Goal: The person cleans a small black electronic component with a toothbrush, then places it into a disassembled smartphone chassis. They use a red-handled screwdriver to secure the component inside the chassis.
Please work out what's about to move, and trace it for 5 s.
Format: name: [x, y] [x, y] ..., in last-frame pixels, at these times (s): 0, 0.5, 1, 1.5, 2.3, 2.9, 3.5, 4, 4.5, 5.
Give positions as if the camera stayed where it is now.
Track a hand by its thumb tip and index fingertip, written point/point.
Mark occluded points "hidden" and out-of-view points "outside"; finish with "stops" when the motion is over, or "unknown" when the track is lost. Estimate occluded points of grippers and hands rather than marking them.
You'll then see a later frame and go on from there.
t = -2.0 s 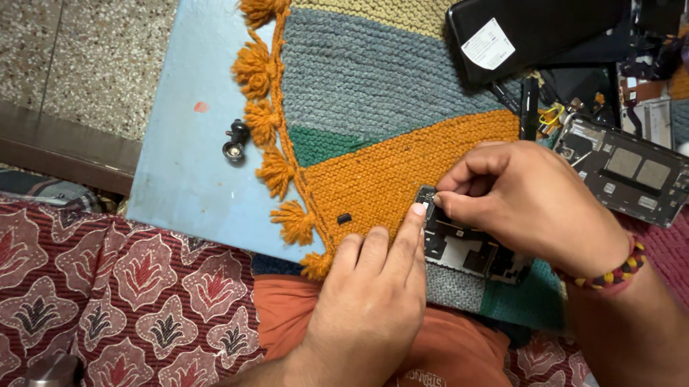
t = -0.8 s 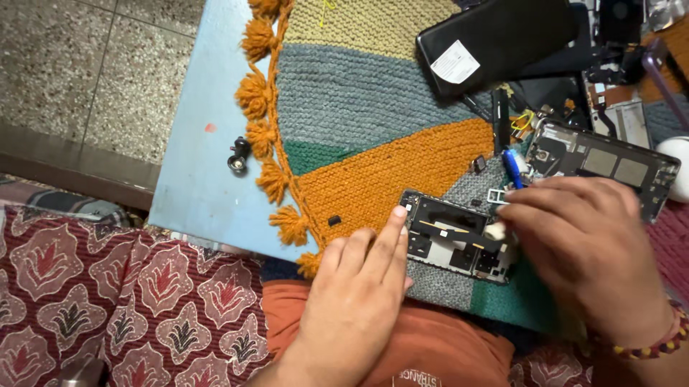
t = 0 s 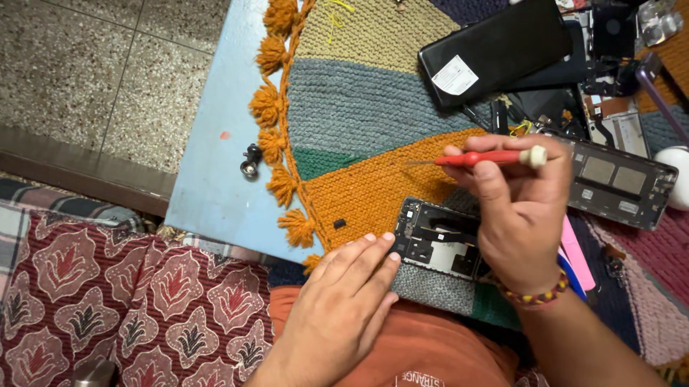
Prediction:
red-handled screwdriver: [484, 159] [474, 161] [517, 173] [600, 201] [602, 229] [586, 261] [547, 261] [494, 204] [492, 200] [491, 195]
left hand: [393, 297]/[395, 257] [397, 296]/[397, 256] [388, 232]/[388, 214] [384, 153]/[382, 159] [416, 214]/[405, 204] [423, 247]/[407, 239] [413, 243]/[414, 240] [402, 223]/[420, 194] [412, 221]/[432, 195] [415, 220]/[432, 192]
right hand: [486, 165]/[511, 149] [472, 168]/[495, 151] [522, 183]/[551, 158] [607, 211]/[632, 199] [612, 241]/[638, 232] [593, 273]/[627, 257] [542, 268]/[586, 243] [485, 219]/[512, 189] [482, 214]/[507, 182] [482, 209]/[505, 177]

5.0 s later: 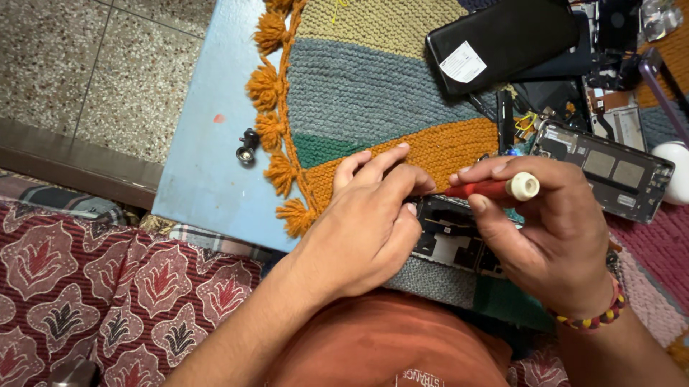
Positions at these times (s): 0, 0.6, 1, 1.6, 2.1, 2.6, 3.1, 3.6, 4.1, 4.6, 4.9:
red-handled screwdriver: [484, 190] [485, 193] [484, 193] [488, 194] [492, 196] [499, 210] [503, 219] stops
left hand: [408, 214]/[426, 187] [411, 216]/[427, 191] [404, 227]/[420, 196] [418, 269]/[416, 230] [417, 265]/[416, 229] [421, 223]/[417, 193] [418, 221]/[418, 211] stops
right hand: [475, 204]/[500, 172] [478, 209]/[502, 174] [475, 209]/[499, 174] [481, 208]/[504, 176] [485, 209]/[512, 179] [494, 221]/[525, 188] [496, 227]/[527, 196] [498, 233]/[529, 202] [495, 235]/[524, 204] [498, 233]/[530, 202] [495, 233]/[523, 205]

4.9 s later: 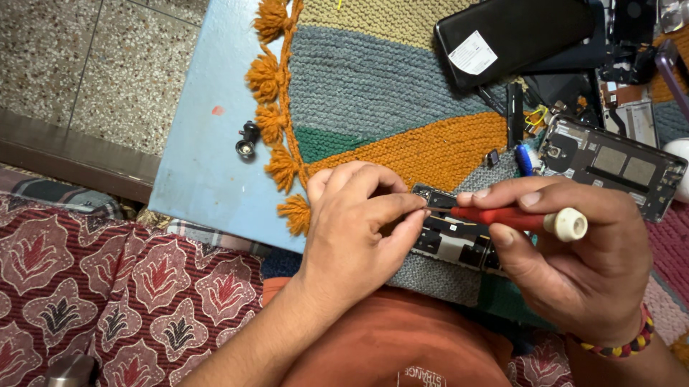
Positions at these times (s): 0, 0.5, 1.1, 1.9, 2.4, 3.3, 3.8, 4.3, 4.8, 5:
red-handled screwdriver: [508, 218] [509, 201] [497, 198] [469, 194] [454, 198] [455, 197] [457, 196] [450, 197] [545, 161] [541, 157]
left hand: [421, 217]/[421, 207] [428, 243]/[424, 218] [426, 246]/[422, 218] [418, 298]/[409, 235] [385, 263]/[405, 231] [382, 260]/[398, 235] [383, 259]/[398, 233] [380, 254]/[390, 235] [380, 255]/[384, 247] [380, 255]/[387, 241]
right hand: [499, 228]/[528, 200] [502, 211]/[534, 179] [489, 211]/[515, 179] [451, 212]/[482, 188] [460, 226]/[470, 197] [449, 228]/[452, 196] [450, 226]/[457, 188] [446, 220]/[466, 196] [527, 173]/[585, 132] [524, 166]/[584, 137]

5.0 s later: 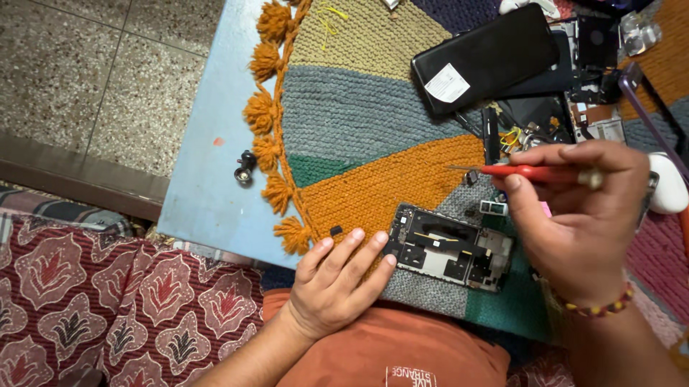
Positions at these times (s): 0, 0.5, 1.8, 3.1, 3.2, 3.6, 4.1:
red-handled screwdriver: [531, 172] [508, 167] [485, 242] [478, 268] [479, 268] [480, 269] [421, 281]
left hand: [380, 270]/[387, 256] [381, 272]/[390, 256] [383, 280]/[401, 255] [392, 287]/[416, 269] stops
right hand: [516, 181]/[569, 152] [492, 176]/[538, 154] [475, 259]/[513, 226] [473, 286]/[501, 260] [475, 286]/[503, 258] [474, 287]/[501, 260] [460, 351]/[450, 325]

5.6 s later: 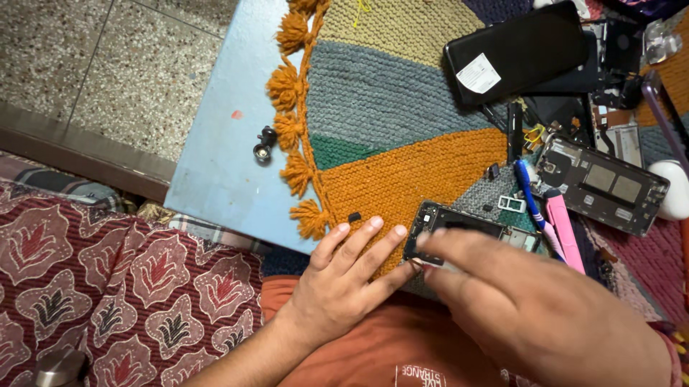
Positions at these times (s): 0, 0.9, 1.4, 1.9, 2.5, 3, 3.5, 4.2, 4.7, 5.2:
red-handled screwdriver: [427, 270] [427, 282] [416, 277] [410, 280] [388, 281] [400, 283] [412, 285] [443, 206] [449, 206] [445, 233]
left hand: [391, 280]/[409, 261] [390, 281]/[406, 262] [387, 282]/[405, 262] [378, 284]/[394, 265] [365, 288]/[375, 272] [351, 287]/[368, 268] [334, 290]/[364, 269] [350, 257]/[354, 241] [364, 222]/[359, 211] [371, 226]/[369, 212]
right hand: [457, 316]/[445, 278] [432, 314]/[432, 291] [434, 320]/[431, 296] [415, 318]/[418, 291] [392, 321]/[398, 295] [388, 324]/[395, 308] [409, 300]/[413, 287] [438, 210]/[459, 197] [444, 210]/[464, 196] [443, 238]/[463, 222]

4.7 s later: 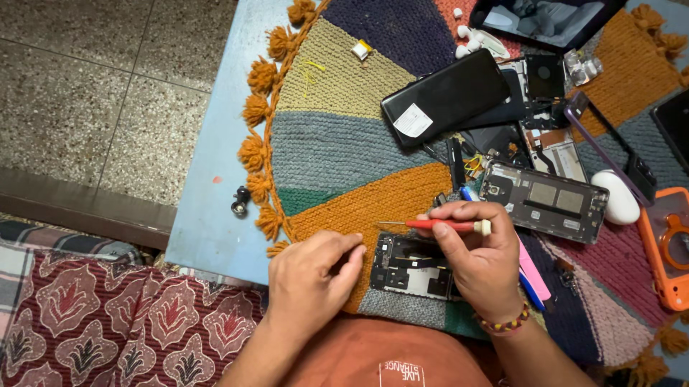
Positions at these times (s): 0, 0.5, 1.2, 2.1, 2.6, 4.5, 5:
red-handled screwdriver: [444, 226] [441, 252] [440, 254] [439, 265] [438, 265] [467, 272] [459, 271]
left hand: [361, 250]/[356, 240] [368, 253]/[365, 240] [364, 257]/[365, 246] [366, 261]/[369, 249] [370, 264]/[369, 251] unknown
right hand: [439, 230]/[456, 215] [440, 258]/[456, 241] [441, 262]/[458, 246] [439, 274]/[457, 262] [436, 274]/[457, 263] [469, 282]/[483, 269] [465, 286]/[477, 273]

